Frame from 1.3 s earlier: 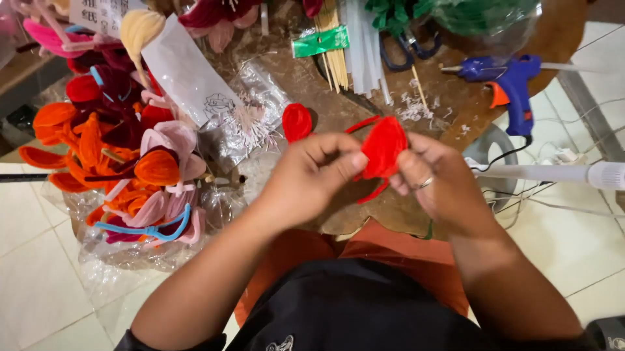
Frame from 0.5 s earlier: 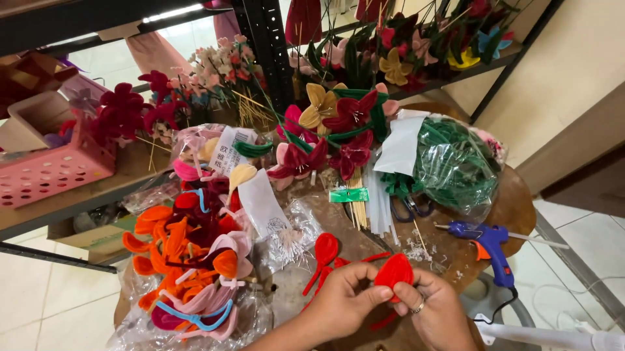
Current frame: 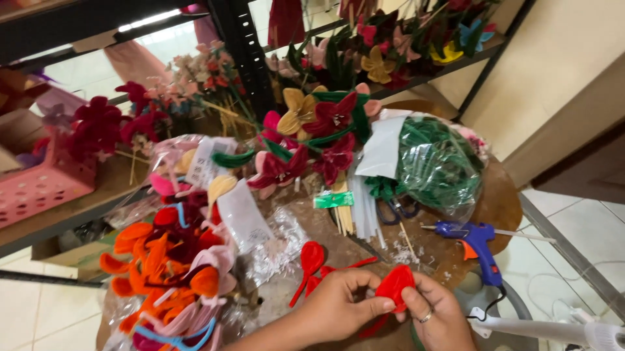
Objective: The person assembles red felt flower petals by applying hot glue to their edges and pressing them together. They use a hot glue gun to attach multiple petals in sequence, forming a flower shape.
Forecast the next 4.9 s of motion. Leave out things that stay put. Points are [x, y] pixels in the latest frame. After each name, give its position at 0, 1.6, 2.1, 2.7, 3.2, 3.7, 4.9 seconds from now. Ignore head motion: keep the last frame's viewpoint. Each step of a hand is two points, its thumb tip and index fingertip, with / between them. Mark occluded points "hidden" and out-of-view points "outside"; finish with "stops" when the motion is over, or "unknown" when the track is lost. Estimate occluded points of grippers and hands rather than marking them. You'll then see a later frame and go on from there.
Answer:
red pipe-cleaner petal: [394, 288] [427, 163] [357, 32] hidden hidden hidden hidden
black smartphone: hidden hidden [304, 23] [304, 61] [291, 72] [298, 72] [281, 82]
left hand: [394, 303]/[390, 302] [236, 10]/[235, 10] [253, 72]/[261, 58] [242, 107]/[268, 88] [184, 83]/[215, 75] [195, 89]/[198, 57] [213, 100]/[248, 97]
right hand: [406, 288]/[393, 280] [433, 173]/[417, 162] outside [346, 54]/[312, 11] [315, 82]/[301, 31] [332, 78]/[306, 14] [333, 75]/[306, 52]

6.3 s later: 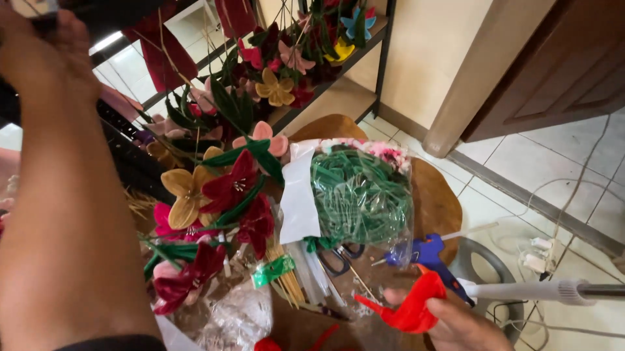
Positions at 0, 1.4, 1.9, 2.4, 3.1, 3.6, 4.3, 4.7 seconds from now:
red pipe-cleaner petal: [418, 304] outside outside outside outside outside outside outside
left hand: outside/[19, 1] outside outside outside outside outside outside outside
right hand: [433, 304]/[408, 282] outside outside outside outside outside outside outside/[344, 330]

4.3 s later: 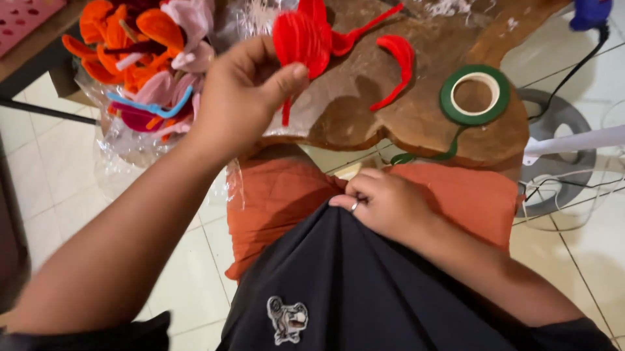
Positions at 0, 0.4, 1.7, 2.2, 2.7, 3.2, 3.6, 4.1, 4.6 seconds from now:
red pipe-cleaner petal: [301, 46] [322, 79] [342, 110] [320, 68] [318, 60] [355, 69] [360, 67] [363, 70] [357, 75]
red pipe-cleaner petal: [399, 56] [399, 56] [430, 80] [428, 85] [450, 83] [412, 79] [422, 80] [415, 85] [407, 93]
left hand: [308, 72]/[303, 61] [325, 104]/[324, 102] [325, 127]/[340, 114] [337, 112]/[332, 98] [326, 100]/[330, 102] [356, 106]/[364, 103] [359, 99]/[365, 100] [370, 118]/[365, 93] [367, 120]/[366, 112]
right hand: [337, 194]/[358, 196] [388, 42]/[417, 11] [449, 104]/[414, 78] [423, 107]/[410, 92] [437, 96]/[439, 71] [416, 97]/[403, 83] [398, 109]/[412, 98] [389, 111]/[408, 98] [378, 125]/[400, 119]

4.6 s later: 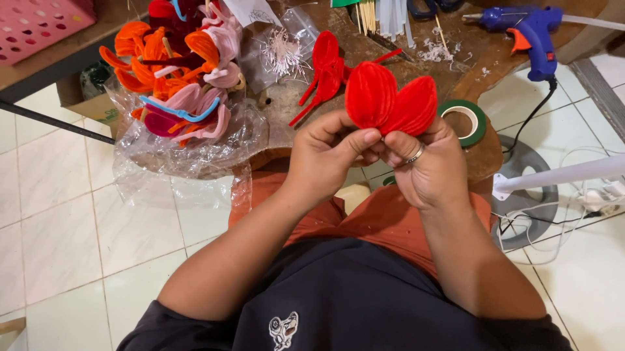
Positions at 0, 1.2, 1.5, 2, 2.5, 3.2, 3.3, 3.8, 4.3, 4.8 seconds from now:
red pipe-cleaner petal: [370, 95] [418, 181] [410, 164] [394, 138] [386, 104] [343, 70] [351, 65] [368, 80] [410, 77] [413, 85]
red pipe-cleaner petal: [413, 106] [443, 236] [439, 216] [427, 172] [434, 139] [360, 88] stops
blue hot glue gun: [530, 29] [530, 29] [530, 29] [530, 29] [530, 29] [530, 29] [532, 24] [620, 81] [576, 156] [548, 161]
left hand: [377, 131]/[375, 124] [395, 212]/[400, 209] [390, 202]/[392, 199] [387, 178]/[390, 170] [375, 143]/[371, 133] [321, 79]/[334, 98] [332, 75]/[343, 100] [355, 108]/[354, 108] [395, 114]/[401, 110] [402, 119]/[410, 116]
right hand: [384, 136]/[402, 132] [453, 186]/[436, 172] [446, 167]/[451, 141] [426, 167]/[436, 146] [454, 151]/[452, 148] [559, 47]/[583, 36] [544, 48]/[566, 49] [570, 137]/[569, 96] [570, 192]/[532, 145] [527, 193]/[522, 156]

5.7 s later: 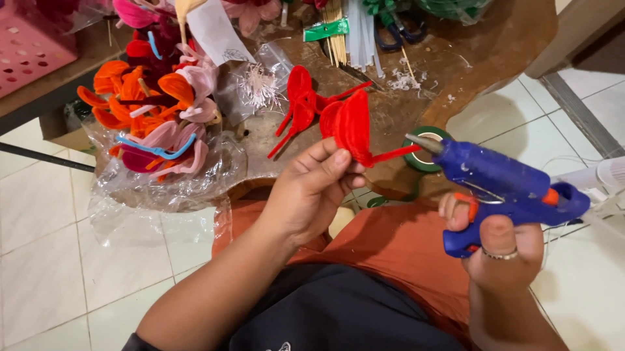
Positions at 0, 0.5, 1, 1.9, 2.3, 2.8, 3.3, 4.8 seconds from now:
red pipe-cleaner petal: [353, 128] [338, 128] [331, 126] [347, 139] [349, 140] [351, 140] [368, 141] [352, 132]
blue hot glue gun: [500, 190] [500, 160] [537, 159] [510, 203] [520, 208] [520, 209] [481, 215] [470, 217]
left hand: [346, 157]/[349, 158] [332, 158]/[336, 153] [327, 157]/[329, 159] [338, 169]/[341, 168] [339, 169]/[344, 165] [341, 172]/[345, 167] [358, 172]/[362, 168] [347, 166]/[347, 168]
right hand: [497, 216]/[467, 204] [483, 215]/[466, 165] [508, 218]/[515, 160] [502, 225]/[460, 204] [510, 230]/[472, 238] [509, 231]/[473, 239] [466, 237]/[447, 241] [447, 234]/[435, 239]

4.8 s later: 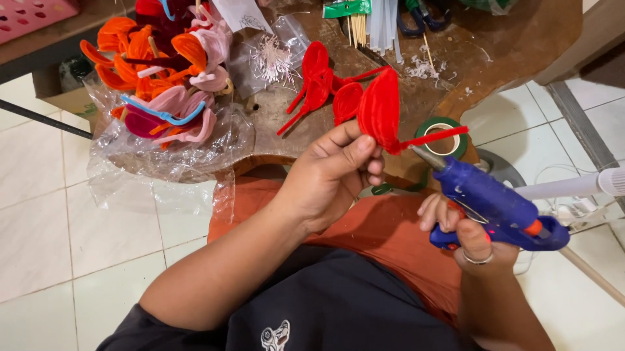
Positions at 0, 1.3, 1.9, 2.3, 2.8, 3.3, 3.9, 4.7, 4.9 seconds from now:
red pipe-cleaner petal: [380, 109] [383, 104] [378, 104] [384, 107] [389, 117] [386, 120] [387, 120] [393, 123] [394, 124]
left hand: [371, 144]/[370, 146] [373, 139]/[374, 142] [368, 139]/[367, 144] [373, 140]/[374, 144] [375, 146]/[380, 148] [373, 145]/[378, 150] [373, 147]/[376, 150] [378, 148]/[383, 152] [378, 150]/[383, 153]
right hand: [462, 223]/[447, 227] [437, 217]/[430, 208] [461, 214]/[490, 177] [458, 214]/[490, 185] [461, 213]/[488, 186] [463, 222]/[486, 180] [466, 218]/[494, 189] [469, 220]/[497, 188] [470, 219]/[495, 194]

